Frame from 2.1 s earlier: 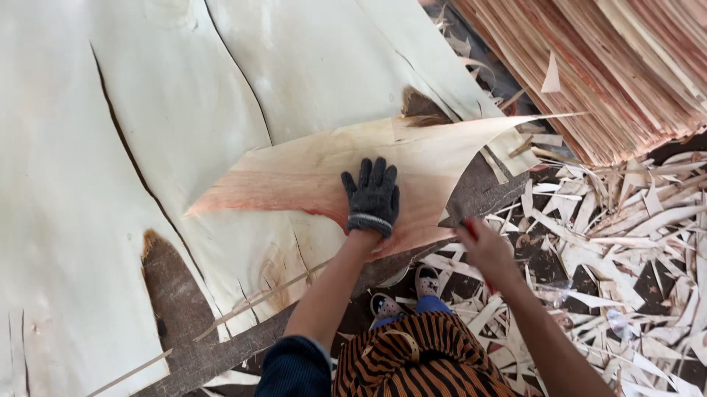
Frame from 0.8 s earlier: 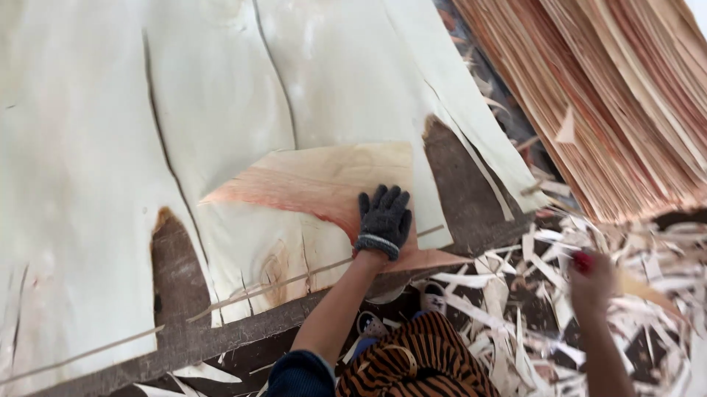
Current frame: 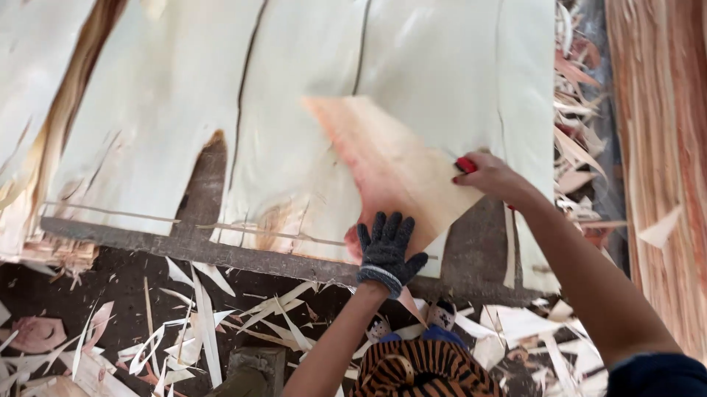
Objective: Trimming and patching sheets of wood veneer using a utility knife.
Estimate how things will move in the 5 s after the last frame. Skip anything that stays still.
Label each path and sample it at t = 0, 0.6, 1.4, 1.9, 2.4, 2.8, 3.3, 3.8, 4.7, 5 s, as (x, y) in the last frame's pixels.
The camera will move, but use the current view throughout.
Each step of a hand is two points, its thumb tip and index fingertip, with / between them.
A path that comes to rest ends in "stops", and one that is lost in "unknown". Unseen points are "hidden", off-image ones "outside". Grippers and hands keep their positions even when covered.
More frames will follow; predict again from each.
red utility knife: (466, 165) (527, 251) (519, 253) (520, 253) (511, 257) (511, 250) (514, 246) (457, 251) (512, 242) (513, 236)
pink-edged veneer patch: (392, 176) (463, 209) (475, 201) (477, 200) (461, 210) (458, 196) (460, 189) (434, 183) (447, 192) (440, 195)
left hand: (423, 259)/(409, 220) (435, 259)/(446, 225) (437, 242)/(444, 212) (439, 226)/(428, 190) (432, 211)/(416, 197) (469, 254)/(477, 216) (470, 252)/(477, 213) (456, 234)/(461, 204) (468, 247)/(473, 206) (464, 240)/(463, 200)
right hand: (455, 181)/(464, 169) (510, 259)/(525, 259) (507, 261)/(517, 257) (510, 260)/(516, 257) (497, 266)/(510, 261) (499, 256)/(511, 255) (500, 252)/(511, 256) (460, 251)/(464, 250) (497, 238)/(513, 239) (504, 232)/(521, 225)

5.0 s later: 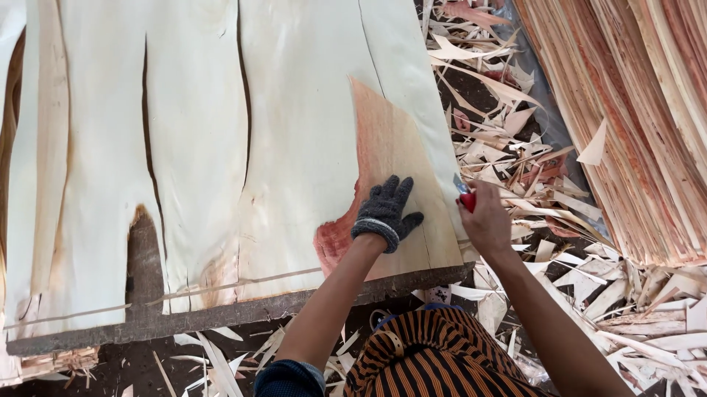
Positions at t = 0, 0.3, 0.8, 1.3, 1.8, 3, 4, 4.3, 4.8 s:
red utility knife: (467, 200) (419, 203) (456, 176) (459, 169) (518, 263) (565, 258) (441, 323) (450, 330) (482, 268)
pink-edged veneer patch: (387, 182) (370, 188) (337, 204) (337, 194) (336, 280) stops
long perforated tape strip: (393, 342) (393, 342) (393, 342) (393, 342) (393, 342) hidden hidden hidden (524, 279)
left hand: (419, 222)/(407, 182) (391, 210)/(381, 186) (400, 224)/(394, 202) (423, 227)/(415, 201) (432, 336)/(421, 354) (305, 283)/(281, 273) (314, 321)/(309, 322) (322, 380)/(321, 387) (388, 265)/(382, 264)
right hand: (456, 200)/(472, 186) (413, 204)/(421, 203) (436, 188)/(455, 180) (447, 181)/(458, 170) (509, 275)/(507, 273) (548, 268)/(544, 261) (446, 341)/(453, 321) (458, 356)/(461, 328) (506, 291)/(489, 288)

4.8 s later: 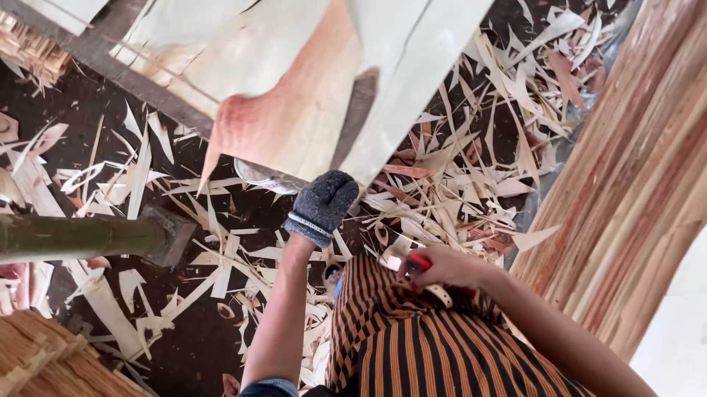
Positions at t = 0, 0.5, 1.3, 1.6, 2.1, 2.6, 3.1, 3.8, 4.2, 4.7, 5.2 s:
red utility knife: (418, 262) (493, 213) (571, 136) (632, 31) outside (475, 9) (424, 14) (426, 7) (422, 7) (427, 7) (457, 4)
long perforated tape strip: (437, 293) (493, 250) (551, 129) (583, 75) (562, 37) (511, 30) (477, 30) (467, 40) (467, 39) (478, 36) outside
left hand: (352, 189)/(349, 186) (393, 156)/(390, 151) (540, 114)/(541, 117) (574, 58)/(573, 64) (536, 5)/(530, 11) (489, 11)/(470, 16) (446, 22)/(454, 32) (435, 35)/(441, 45) (433, 34)/(436, 48) (447, 34)/(449, 46) outside
right hand: (416, 291)/(409, 281) (477, 233)/(470, 224) (553, 137)/(558, 134) (606, 38)/(603, 37) outside (476, 20)/(467, 22) (428, 16)/(423, 13) (424, 25)/(419, 20) (421, 24)/(418, 17) (429, 26)/(425, 20) (462, 9)/(460, 11)

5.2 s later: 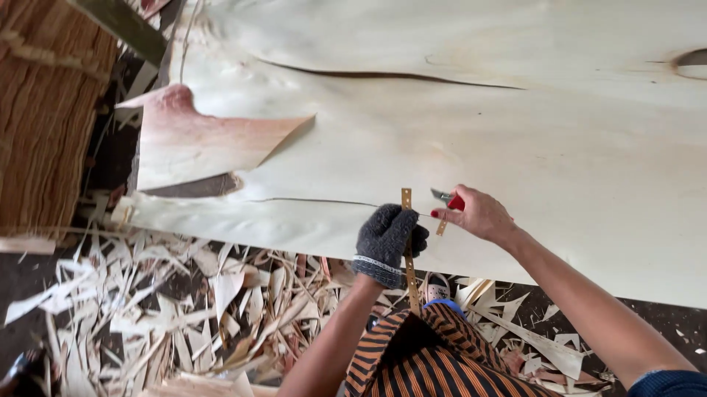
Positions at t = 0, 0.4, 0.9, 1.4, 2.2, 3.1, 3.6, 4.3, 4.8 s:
red utility knife: (455, 202) outside (539, 41) (505, 45) (534, 59) (535, 56) (538, 161) (368, 64) outside
long perforated tape strip: (410, 259) (451, 184) (472, 177) (446, 198) (444, 230) (459, 242) (509, 294) (370, 244) (358, 159)
short perforated tape piece: (443, 224) (479, 226) stops
short perforated tape piece: hidden hidden hidden hidden hidden (499, 61) (602, 96) stops
left hand: (410, 214)/(412, 217) outside (511, 72)/(508, 83) (481, 82)/(476, 96) (483, 89)/(467, 102) (503, 95)/(492, 93) (514, 181)/(516, 182) (355, 172)/(360, 178) (345, 54)/(348, 67)
right hand: (436, 213)/(454, 208) (585, 6)/(587, 4) (518, 52)/(513, 51) (497, 58)/(506, 51) (493, 78)/(509, 65) (492, 80)/(507, 62) (510, 179)/(499, 168) (361, 86)/(360, 82) outside

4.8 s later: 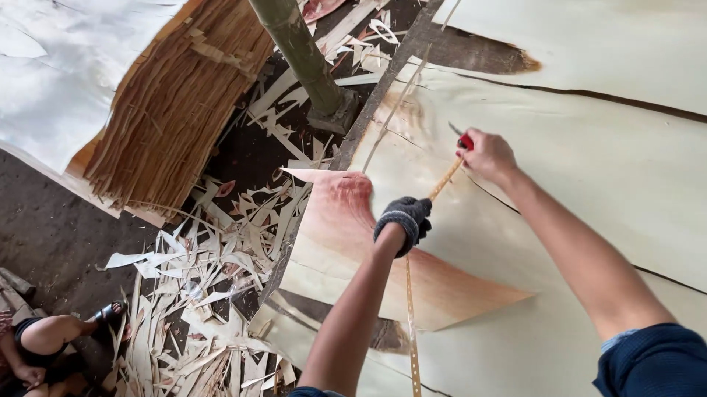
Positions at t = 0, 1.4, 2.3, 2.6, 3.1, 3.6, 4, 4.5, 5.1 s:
red utility knife: (466, 141) (536, 147) (517, 150) (500, 178) (496, 248) (581, 313) (581, 215) (587, 210) (583, 257)
pink-edged veneer patch: (370, 259) (370, 259) (370, 259) (370, 259) (408, 257) (371, 266) stops
large pale veneer sheet: (597, 187) (597, 187) (597, 187) (597, 187) (597, 187) (613, 216) (627, 215) (614, 216) (620, 282)
long perforated tape strip: (410, 298) (432, 271) (445, 300) outside stops
left hand: (430, 202)/(428, 212) (448, 198)/(446, 165) (480, 204)/(485, 162) (323, 237)/(294, 205) (306, 335)/(302, 325) (329, 332)/(333, 329) (327, 343)/(331, 339) (330, 337)/(333, 334) (321, 343)/(313, 337)
right hand: (456, 151)/(464, 147) (492, 135)/(505, 140) (476, 159)/(486, 151) (478, 194)/(505, 181) (476, 265)/(480, 261) (564, 318)/(580, 315) (553, 206)/(563, 195) (567, 191)/(569, 193) (566, 259)/(577, 249)

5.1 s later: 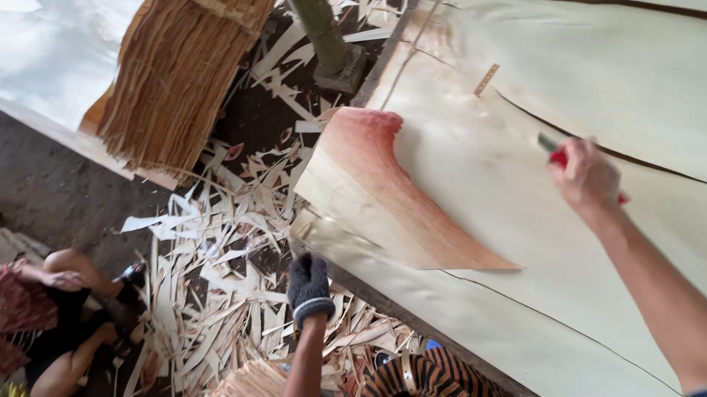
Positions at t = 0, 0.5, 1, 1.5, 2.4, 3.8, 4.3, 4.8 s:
red utility knife: (563, 159) (446, 193) (481, 224) (356, 276) (333, 307) (532, 312) (490, 308) (441, 297)
pink-edged veneer patch: (378, 198) (380, 200) (376, 188) (369, 138) (316, 179) stops
large pale veneer sheet: (597, 165) (538, 196) stops
long perforated tape strip: (408, 373) (408, 373) (408, 373) (408, 373) (311, 236) (407, 301) (396, 339) (433, 284)
left hand: (318, 258)/(310, 255) (294, 220)/(282, 209) (293, 167)/(304, 163) (295, 159)/(304, 164) (342, 221)/(351, 239) (455, 242)/(467, 231) (460, 304)/(464, 304) (419, 299)/(420, 291)
right hand: (548, 163)/(558, 152) (425, 208)/(422, 197) (468, 224)/(479, 212) (345, 273)/(351, 268) (334, 290)/(339, 286) (499, 297)/(512, 287) (463, 300)/(475, 284) (421, 293)/(434, 277)

